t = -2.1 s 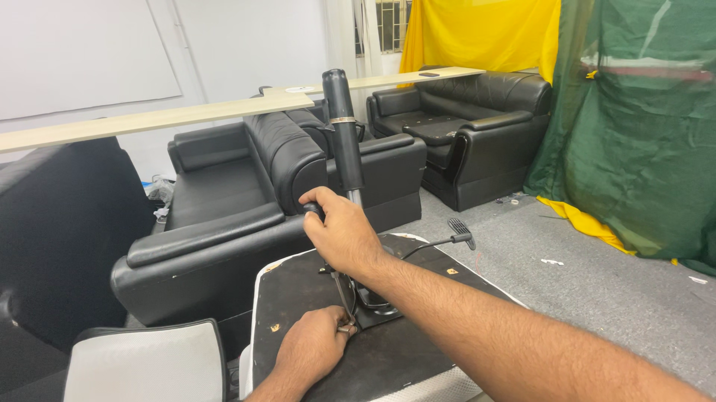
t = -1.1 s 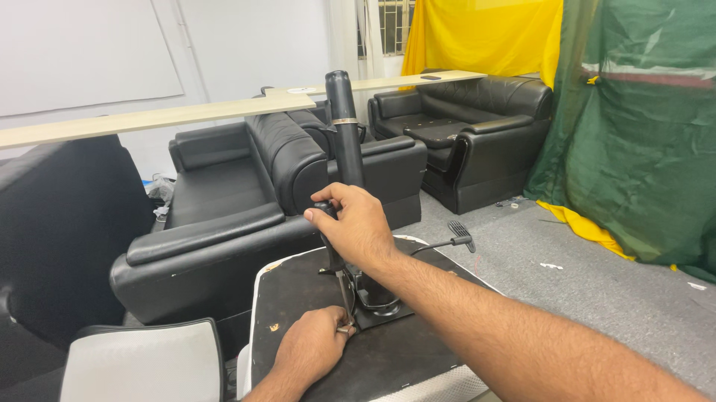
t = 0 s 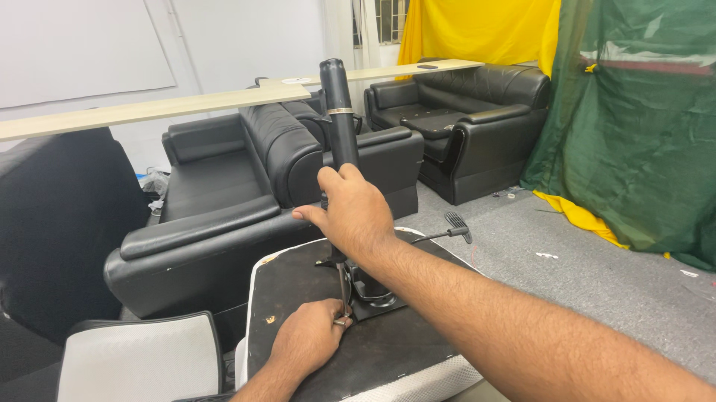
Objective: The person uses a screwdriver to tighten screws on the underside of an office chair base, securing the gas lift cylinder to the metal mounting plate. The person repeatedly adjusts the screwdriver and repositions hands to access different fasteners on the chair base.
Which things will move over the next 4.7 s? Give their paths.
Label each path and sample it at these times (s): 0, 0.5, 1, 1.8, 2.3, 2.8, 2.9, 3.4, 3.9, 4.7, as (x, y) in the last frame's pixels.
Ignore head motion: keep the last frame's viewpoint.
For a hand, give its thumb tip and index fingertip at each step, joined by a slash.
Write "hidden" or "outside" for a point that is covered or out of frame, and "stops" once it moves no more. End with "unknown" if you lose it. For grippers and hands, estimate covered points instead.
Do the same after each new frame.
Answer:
black-handled screwdriver: (338, 258) (334, 257) (332, 254) (335, 253) (382, 248) (409, 301) stops
left hand: (350, 320)/(345, 318) (349, 321)/(346, 318) (348, 319)/(342, 318) (354, 318)/(341, 322) (348, 316)/(345, 322) (355, 317)/(340, 318) (356, 314)/(341, 316) (351, 317)/(339, 315) (351, 322)/(339, 317) (328, 320)/(338, 313)
right hand: (296, 216)/(328, 192) (303, 197)/(316, 196) (311, 207)/(316, 182) (322, 201)/(316, 184) (421, 200)/(416, 187) (431, 249)/(422, 239) (429, 250)/(422, 241) (425, 251)/(417, 245) stops

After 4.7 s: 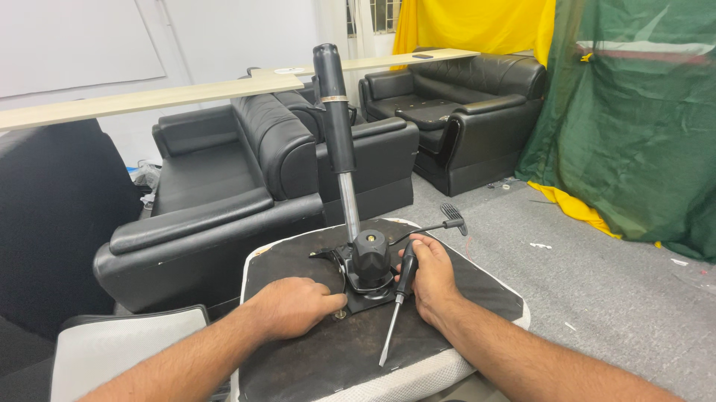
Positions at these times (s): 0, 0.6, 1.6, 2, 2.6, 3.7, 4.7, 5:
left hand: (323, 313)/(333, 306) (346, 308)/(329, 308) (349, 305)/(331, 309) (342, 317)/(330, 308) (350, 304)/(333, 306) (349, 303)/(333, 311) (348, 307)/(333, 308) (330, 310)/(338, 302)

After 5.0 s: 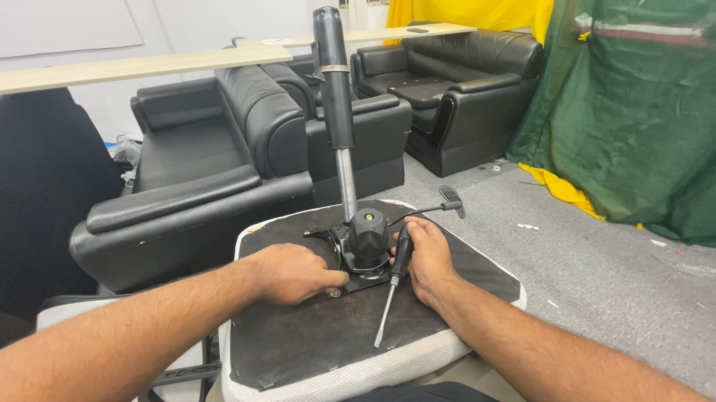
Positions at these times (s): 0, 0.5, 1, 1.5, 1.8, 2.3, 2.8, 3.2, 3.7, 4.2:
left hand: (324, 291)/(332, 283) (343, 285)/(329, 290) (337, 294)/(330, 291) (341, 293)/(324, 290) (331, 294)/(334, 289) (325, 296)/(324, 293) (340, 289)/(327, 286) (337, 295)/(328, 285) (324, 291)/(337, 287) (345, 282)/(327, 286)

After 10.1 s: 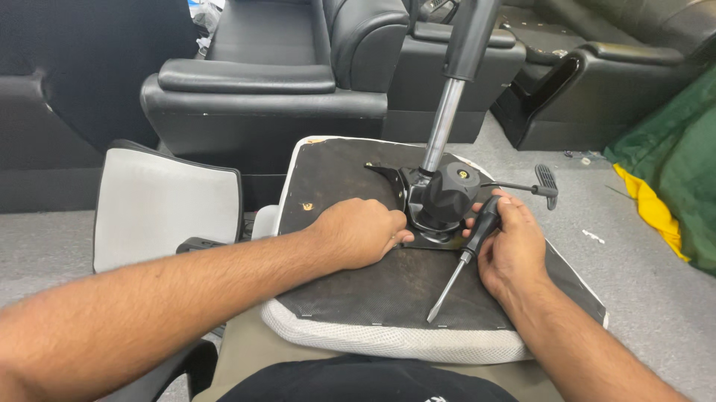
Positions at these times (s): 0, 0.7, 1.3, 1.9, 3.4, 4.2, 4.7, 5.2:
black-handled screwdriver: (467, 256) (468, 262) (468, 261) (486, 249) (471, 128) stops
right hand: (506, 199)/(493, 191) (509, 205)/(500, 196) (512, 207)/(499, 195) (539, 205)/(532, 190) (488, 90)/(514, 80) (481, 88)/(489, 79) (489, 91)/(499, 79) (487, 88)/(496, 78)

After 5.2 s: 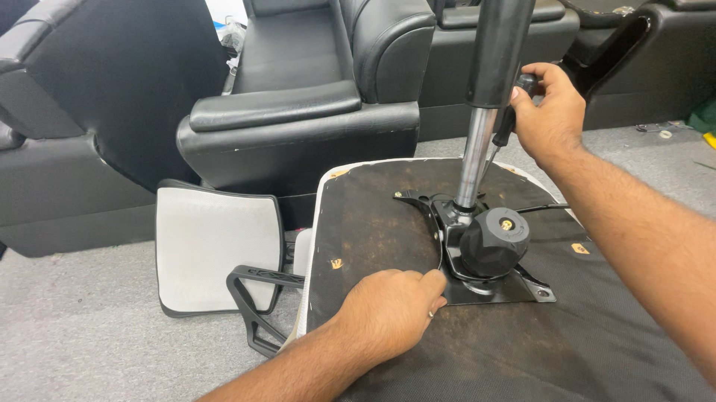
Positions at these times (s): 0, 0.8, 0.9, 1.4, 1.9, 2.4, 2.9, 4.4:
right hand: (511, 90)/(521, 75) (509, 91)/(523, 75) (504, 92)/(522, 77) (500, 87)/(519, 86) (503, 87)/(519, 86) (489, 91)/(513, 96) (477, 104)/(476, 106) (485, 98)/(482, 98)

